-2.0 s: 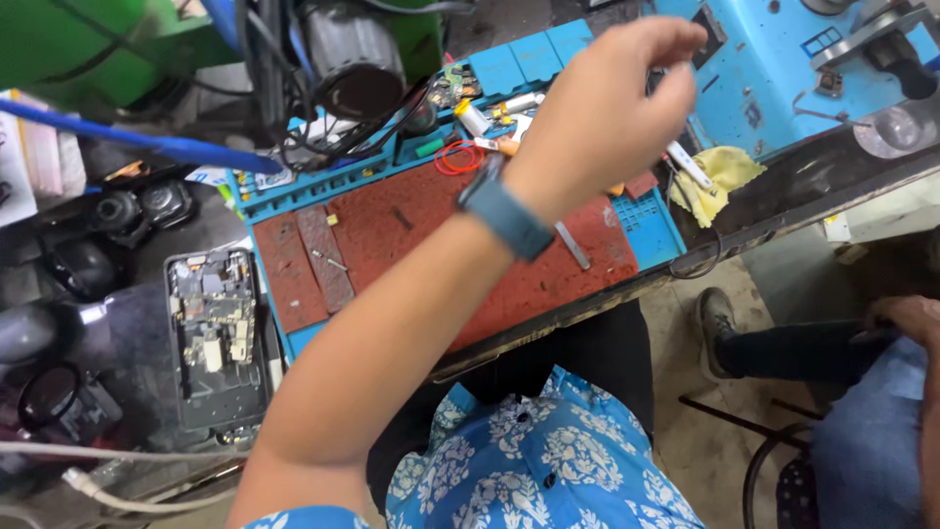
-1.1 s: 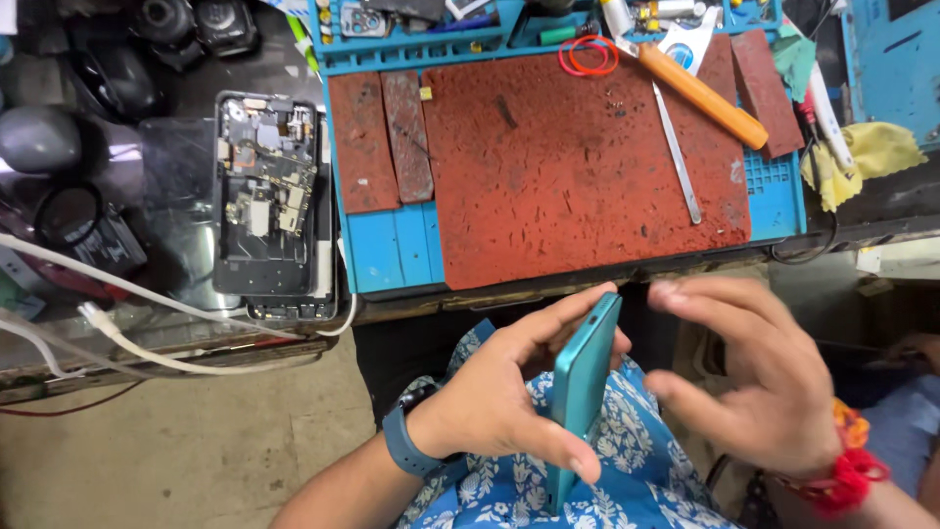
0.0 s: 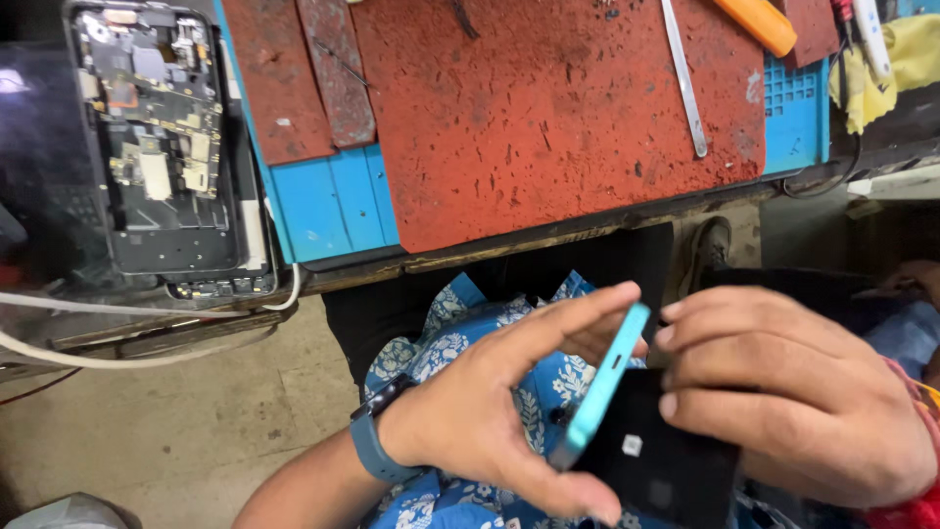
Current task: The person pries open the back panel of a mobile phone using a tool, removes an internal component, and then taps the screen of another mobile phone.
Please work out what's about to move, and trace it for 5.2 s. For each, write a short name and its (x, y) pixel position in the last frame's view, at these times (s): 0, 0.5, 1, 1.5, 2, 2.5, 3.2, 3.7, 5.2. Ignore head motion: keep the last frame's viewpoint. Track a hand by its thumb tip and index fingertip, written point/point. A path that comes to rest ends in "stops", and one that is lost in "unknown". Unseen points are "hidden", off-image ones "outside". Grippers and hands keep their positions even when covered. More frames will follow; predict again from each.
teal smartphone with loose back panel: (617, 411) (618, 431) (666, 414) (568, 305) (558, 289) (532, 298) (514, 290) (507, 292) (488, 292)
left hand: (592, 520)/(614, 295) outside/(616, 321) (643, 477)/(633, 329) (502, 320)/(467, 253) (484, 272)/(437, 241) (444, 250)/(464, 226) (441, 247)/(457, 213) (436, 249)/(451, 216) (433, 248)/(447, 218)
right hand: (702, 412)/(674, 388) (720, 503)/(703, 464) (782, 479)/(778, 352) (609, 329)/(615, 189) (599, 227)/(573, 199) (572, 231)/(544, 201) (560, 224)/(539, 199) (562, 207)/(537, 177) (551, 196)/(526, 162)

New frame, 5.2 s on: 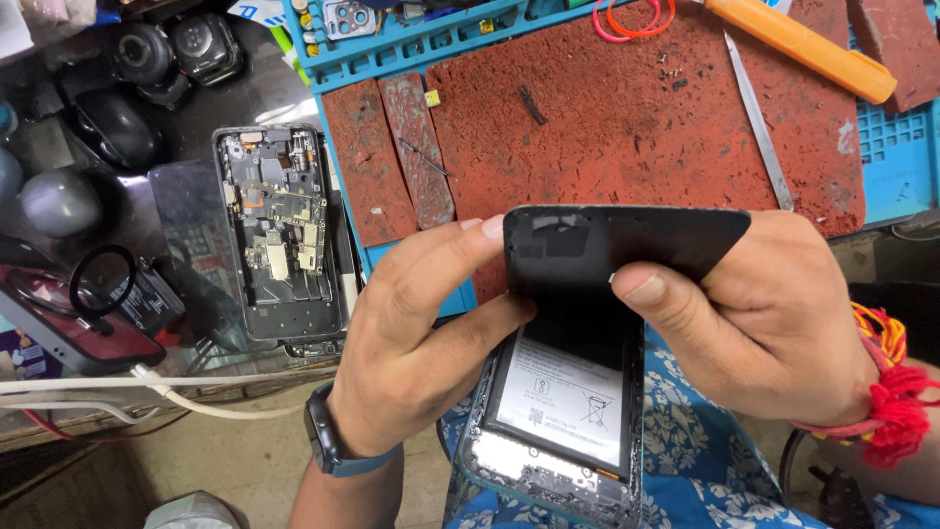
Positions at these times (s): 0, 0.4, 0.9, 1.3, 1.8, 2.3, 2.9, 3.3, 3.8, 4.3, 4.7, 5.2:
teal smartphone with loose back panel: (566, 367) (562, 368) (558, 369) (554, 369) (546, 368) (568, 345) (558, 334) (552, 337) (515, 355) (523, 356) (514, 347) (505, 341)
left hand: (511, 322)/(525, 299) (513, 321)/(521, 298) (509, 325)/(519, 292) (505, 324)/(519, 293) (506, 329)/(512, 301) (506, 309)/(520, 283) (512, 307)/(509, 286) (513, 312)/(504, 276) (621, 353)/(536, 280) (544, 297)/(530, 252) (484, 255)/(570, 216) (478, 259)/(574, 221)
right hand: (623, 279)/(597, 241) (622, 279)/(596, 239) (613, 288)/(589, 248) (613, 275)/(587, 235) (597, 297)/(569, 257) (636, 239)/(642, 258) (619, 221)/(654, 269) (614, 227)/(596, 206) (625, 414)/(579, 282) (668, 338)/(616, 283) (630, 285)/(623, 251) (610, 269)/(602, 234)

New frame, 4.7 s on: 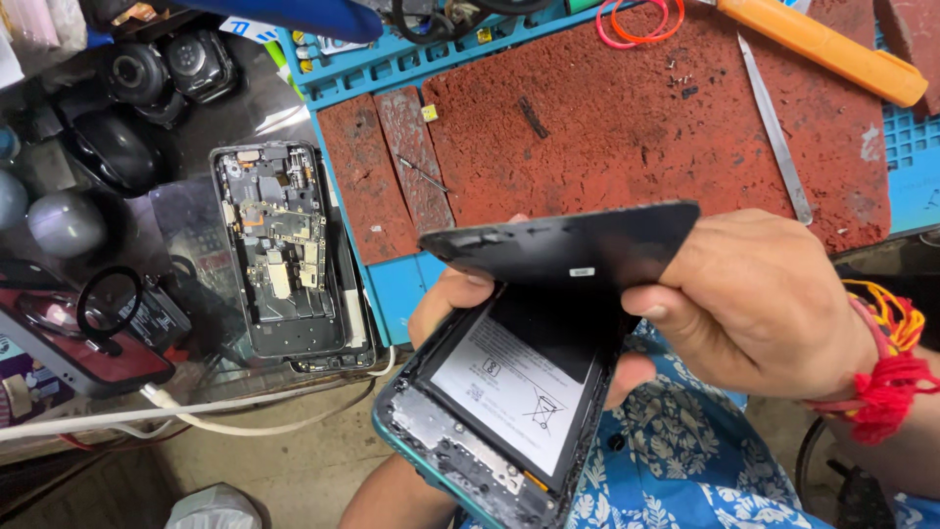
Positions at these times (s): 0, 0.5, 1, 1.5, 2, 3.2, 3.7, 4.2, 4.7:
teal smartphone with loose back panel: (514, 364) (504, 360) (503, 361) (500, 367) (500, 363) (550, 379) (592, 390) (635, 393) (640, 395)
thin metal pry tool: (774, 129) (774, 129) (774, 129) (774, 129) (774, 129) (812, 132) (705, 390) (670, 362) (675, 364)
left hand: (481, 272)/(571, 227) (476, 276)/(575, 232) (471, 273)/(591, 264) (475, 286)/(578, 256) (480, 285)/(565, 239) (665, 347)/(515, 284) (607, 330)/(536, 281) (625, 350)/(569, 304) (622, 346)/(571, 299)
right hand: (633, 301)/(626, 265) (611, 289)/(603, 250) (615, 288)/(605, 246) (610, 282)/(606, 250) (613, 277)/(604, 239) (814, 162)/(819, 143) (731, 427)/(776, 433) (729, 464)/(690, 405) (701, 430)/(702, 398)

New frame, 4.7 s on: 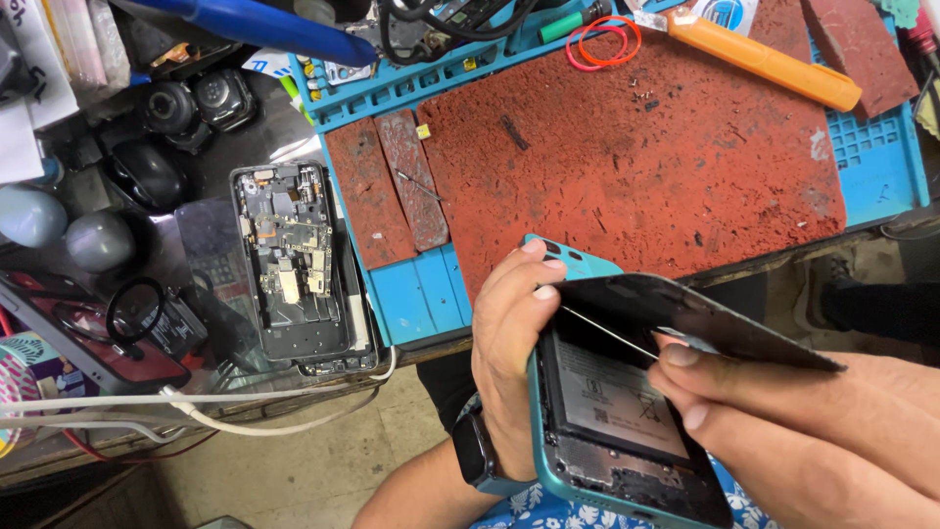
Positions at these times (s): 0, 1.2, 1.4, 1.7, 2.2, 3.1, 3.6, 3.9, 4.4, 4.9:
teal smartphone with loose back panel: (614, 382) (521, 371) (507, 368) (501, 365) (489, 364) (488, 357) (467, 285) (488, 271) (468, 272) (469, 278)
thin metal pry tool: (639, 348) (733, 153) stops
left hand: (601, 342)/(544, 293) (635, 373)/(487, 287) (631, 373)/(487, 276) (622, 370)/(502, 267) (498, 231)/(556, 271) (486, 247)/(550, 245) (506, 301)/(456, 201) (545, 300)/(467, 187) (499, 297)/(328, 241) (527, 335)/(517, 301)
right hand: (672, 414)/(670, 382) (627, 346)/(592, 279) (618, 332)/(573, 274) (619, 337)/(576, 284) (586, 318)/(571, 255) (614, 318)/(555, 253) (647, 386)/(608, 257) (655, 345)/(602, 262) (605, 310)/(587, 273) (600, 303)/(587, 267)

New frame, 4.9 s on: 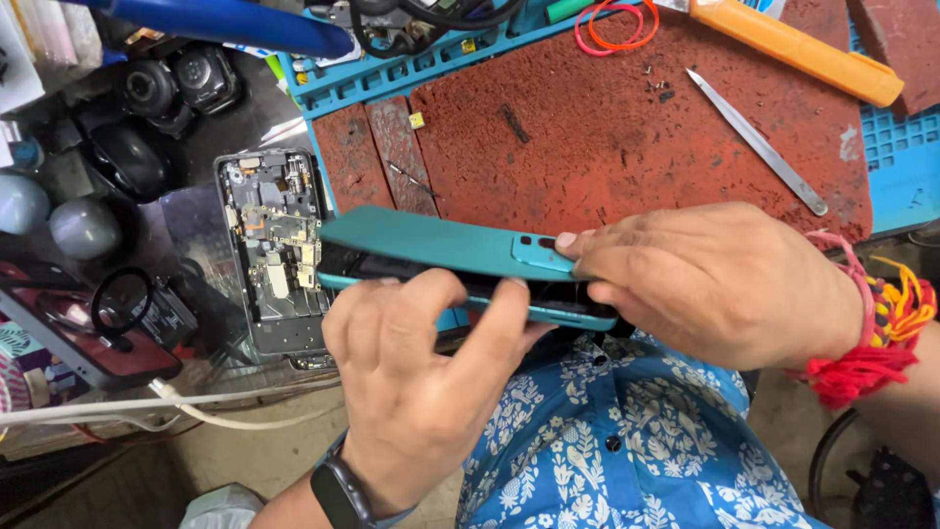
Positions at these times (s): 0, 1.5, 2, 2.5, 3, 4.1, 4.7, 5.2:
teal smartphone with loose back panel: (463, 269) (473, 266) (471, 263) (472, 263) (478, 261) stops
thin metal pry tool: (756, 141) (756, 141) (769, 147) (759, 323) (832, 247) (763, 331) (719, 351) (764, 301)
left hand: (523, 329)/(513, 295) (503, 289)/(524, 260) (500, 292)/(522, 267) (511, 287)/(527, 270) (521, 280)/(532, 262) (540, 278)/(537, 267) (535, 277)/(534, 269) (531, 269)/(532, 264)
right hand: (601, 298)/(589, 260) (711, 165)/(736, 110) (766, 148)/(749, 101) (718, 321)/(809, 288) (796, 271)/(900, 184) (697, 312)/(706, 301) (705, 358)/(685, 301) (789, 348)/(706, 303)

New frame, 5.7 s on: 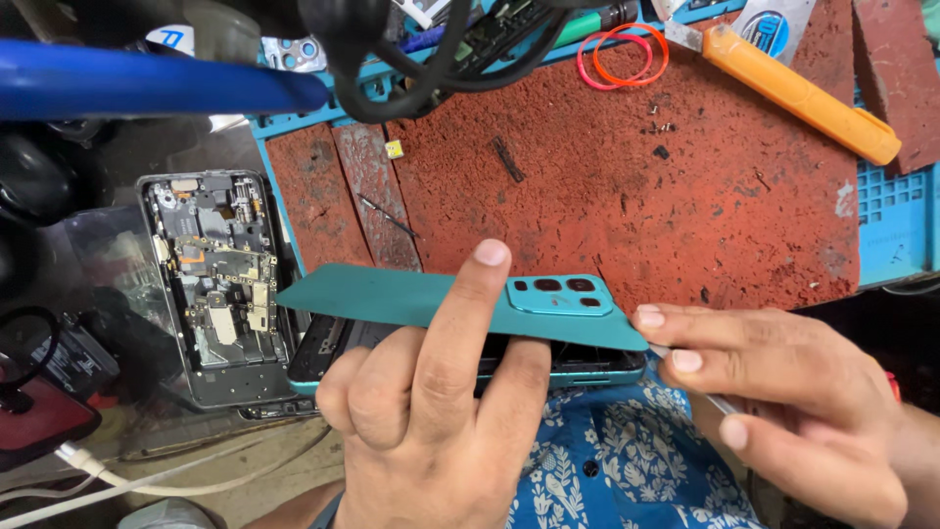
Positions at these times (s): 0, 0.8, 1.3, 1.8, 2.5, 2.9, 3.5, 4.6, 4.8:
thin metal pry tool: (720, 403) (741, 357) (739, 367) (738, 362) (718, 394) (712, 399) (717, 379) (757, 354) (784, 354)
left hand: (529, 330)/(530, 323) (528, 328)/(528, 312) (524, 322)/(524, 307) (523, 322)/(525, 310) (516, 312)/(520, 310) (518, 314)/(520, 309) (519, 314)/(522, 309) (530, 338)/(536, 306) (520, 344)/(539, 311)
right hand: (743, 412)/(705, 371) (753, 372)/(723, 332) (760, 382)/(710, 340) (750, 406)/(694, 350) (742, 418)/(690, 357) (726, 410)/(702, 352) (733, 401)/(673, 345) (743, 365)/(750, 368) (705, 346)/(757, 340)

